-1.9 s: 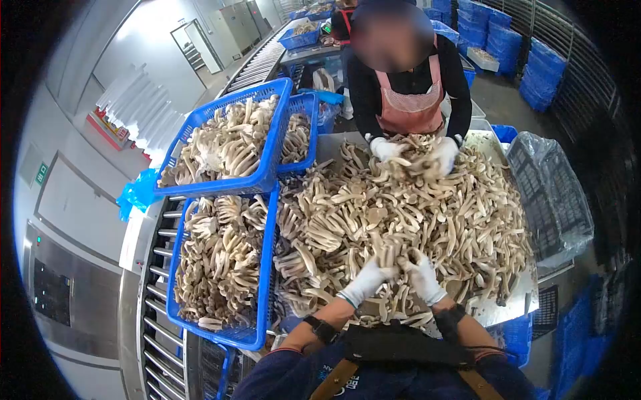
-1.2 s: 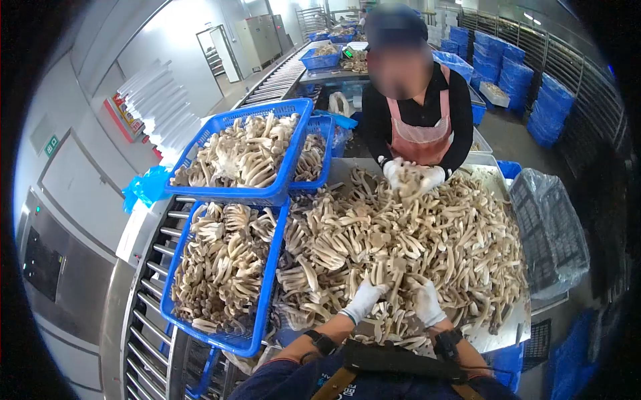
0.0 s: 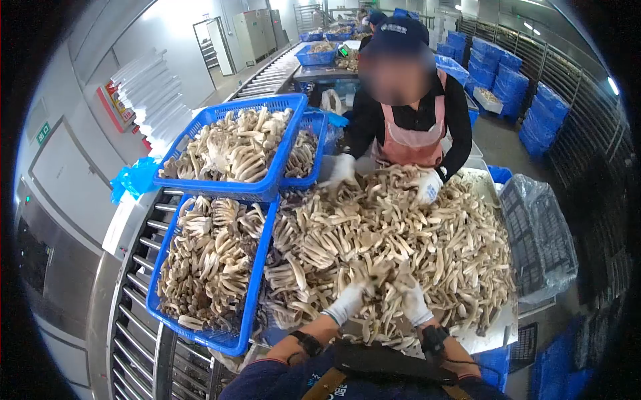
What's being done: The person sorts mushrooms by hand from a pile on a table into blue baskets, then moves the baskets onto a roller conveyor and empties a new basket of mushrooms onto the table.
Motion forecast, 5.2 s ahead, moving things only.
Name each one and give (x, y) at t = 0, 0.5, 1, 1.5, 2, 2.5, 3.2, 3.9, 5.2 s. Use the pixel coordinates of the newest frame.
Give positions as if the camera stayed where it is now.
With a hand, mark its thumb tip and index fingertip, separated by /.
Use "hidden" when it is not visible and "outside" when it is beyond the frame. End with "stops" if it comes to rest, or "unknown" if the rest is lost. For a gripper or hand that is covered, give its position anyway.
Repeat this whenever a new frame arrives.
heap of loose mushrooms: (389, 260) (384, 283) (396, 249) (399, 265) (395, 263) (358, 244) (368, 255) (388, 271) (396, 286)
left hand: (374, 291)/(378, 282) (354, 285)/(353, 279) (389, 236)/(391, 232) (397, 276)/(395, 263) (391, 279)/(390, 262) (333, 264)/(316, 259) (360, 284)/(362, 265) (378, 302)/(383, 296) (372, 294)/(368, 285)
right hand: (393, 288)/(391, 278) (368, 328)/(365, 316) (411, 264)/(410, 246) (402, 272)/(399, 267) (403, 278)/(405, 261) (364, 248)/(369, 228) (367, 271)/(366, 257) (386, 293)/(387, 280) (406, 305)/(430, 280)

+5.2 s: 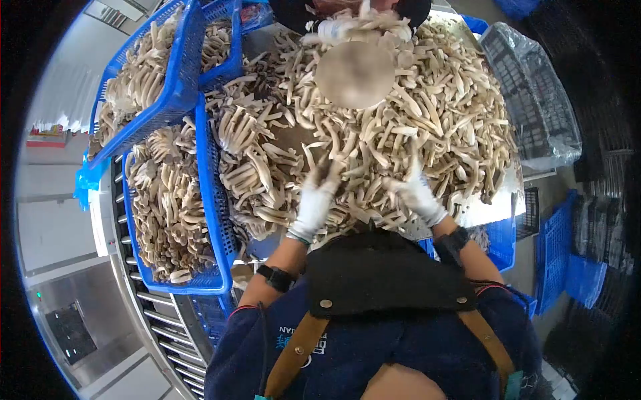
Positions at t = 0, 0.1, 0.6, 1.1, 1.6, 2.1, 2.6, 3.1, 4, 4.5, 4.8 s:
heap of loose mushrooms: (369, 155) (367, 157) (331, 142) (336, 149) (336, 148) (348, 137) (349, 121) (345, 140) (316, 115) (322, 124) (329, 134)
left hand: (339, 174)/(333, 161) (319, 162)/(311, 155) (269, 177)/(246, 162) (310, 179)/(312, 154) (326, 182)/(324, 174) (348, 179)/(335, 155) (329, 159)/(330, 148) (330, 186)/(331, 173) (278, 151)/(288, 138) (303, 152)/(312, 142) (316, 173)/(313, 154)
right hand: (389, 177)/(414, 139) (393, 178)/(404, 147) (344, 172)/(344, 147) (368, 140)/(364, 123) (333, 168)/(324, 148) (362, 179)/(357, 152) (384, 141)/(392, 120) (346, 164)/(344, 143) (291, 174)/(305, 126) (318, 166)/(329, 134) (327, 171)/(328, 144)

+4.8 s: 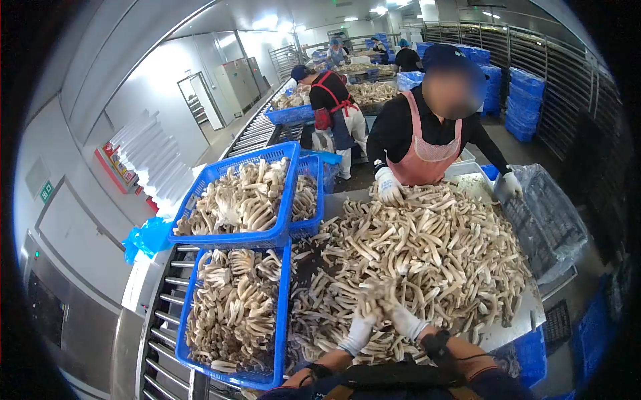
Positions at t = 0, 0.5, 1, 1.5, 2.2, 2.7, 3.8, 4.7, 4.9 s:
heap of loose mushrooms: (386, 285) (385, 291) (384, 304) (391, 309) (388, 309) (385, 306) (376, 303) (388, 290) (384, 287)
left hand: (375, 311)/(372, 298) (370, 309)/(365, 302) (363, 325)/(362, 308) (367, 320)/(362, 306) (379, 335)/(374, 328) (369, 322)/(368, 317) (326, 334)/(312, 330) (355, 302)/(356, 297) (350, 310)/(347, 307)
right hand: (381, 311)/(383, 294) (382, 319)/(378, 306) (421, 298)/(410, 292) (389, 323)/(388, 317) (387, 325)/(396, 303) (388, 314)/(398, 290) (391, 312)/(394, 292) (415, 288)/(417, 277) (408, 289)/(409, 278)

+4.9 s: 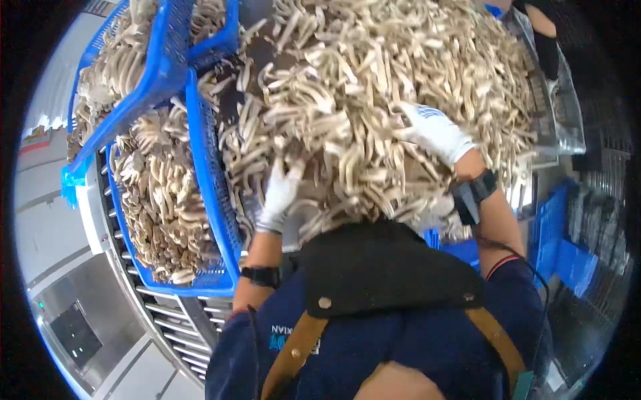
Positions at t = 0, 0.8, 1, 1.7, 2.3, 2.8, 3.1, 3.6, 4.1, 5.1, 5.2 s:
heap of loose mushrooms: (351, 120) (362, 109) (363, 118) (362, 125) (372, 135) (367, 135) (378, 144) (373, 137) (369, 130) (397, 78) (397, 72)
left hand: (300, 161)/(295, 152) (356, 131)/(353, 114) (357, 158)/(351, 135) (331, 141)/(340, 141) (306, 150)/(310, 152) (335, 175)/(325, 153) (341, 189)/(348, 168) (344, 156)/(348, 142) (346, 162)/(346, 154) (272, 119)/(249, 106) (296, 112)/(278, 98)
right hand: (392, 129)/(392, 109) (375, 121)/(373, 102) (377, 131)/(371, 111) (365, 153)/(381, 100) (382, 159)/(379, 135) (394, 128)/(390, 115) (393, 199)/(376, 181) (378, 143)/(379, 115) (368, 147)/(369, 125) (397, 108)/(399, 91) (371, 111)/(374, 94)

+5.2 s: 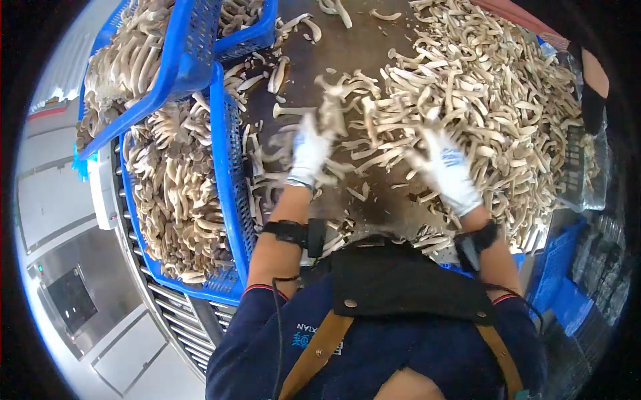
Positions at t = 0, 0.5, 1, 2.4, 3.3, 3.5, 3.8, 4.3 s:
heap of loose mushrooms: (451, 110) (457, 131) (486, 143) (485, 140) (445, 77) (471, 62) (479, 76) (550, 114)
left hand: (333, 130)/(314, 110) (327, 171)/(319, 149) (360, 148)/(339, 127) (353, 258)/(324, 227) (312, 82)/(304, 79) (415, 58)/(413, 49) (411, 66)/(395, 33) (83, 150)/(90, 144)
right hand: (418, 152)/(423, 131) (431, 168)/(443, 140) (501, 229)/(517, 229) (458, 264)/(479, 238) (370, 177)/(357, 164) (432, 113)/(429, 90) (496, 111)/(490, 94) outside

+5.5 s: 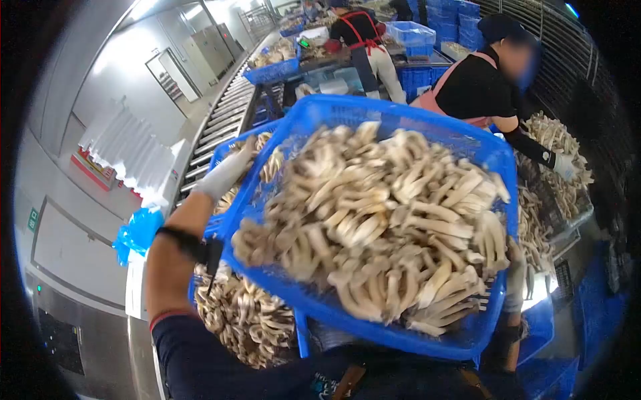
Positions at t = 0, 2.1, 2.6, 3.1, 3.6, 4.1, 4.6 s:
blue plastic basket: (373, 225) (261, 391) outside outside outside stops
left hand: (250, 139)/(262, 156) outside outside outside (319, 396)/(325, 391) (451, 304)/(459, 308) (447, 293)/(450, 289)
right hand: (510, 251)/(506, 236) outside outside (306, 396)/(309, 389) (466, 300)/(458, 291) (446, 266)/(438, 258) (466, 280)/(459, 275)

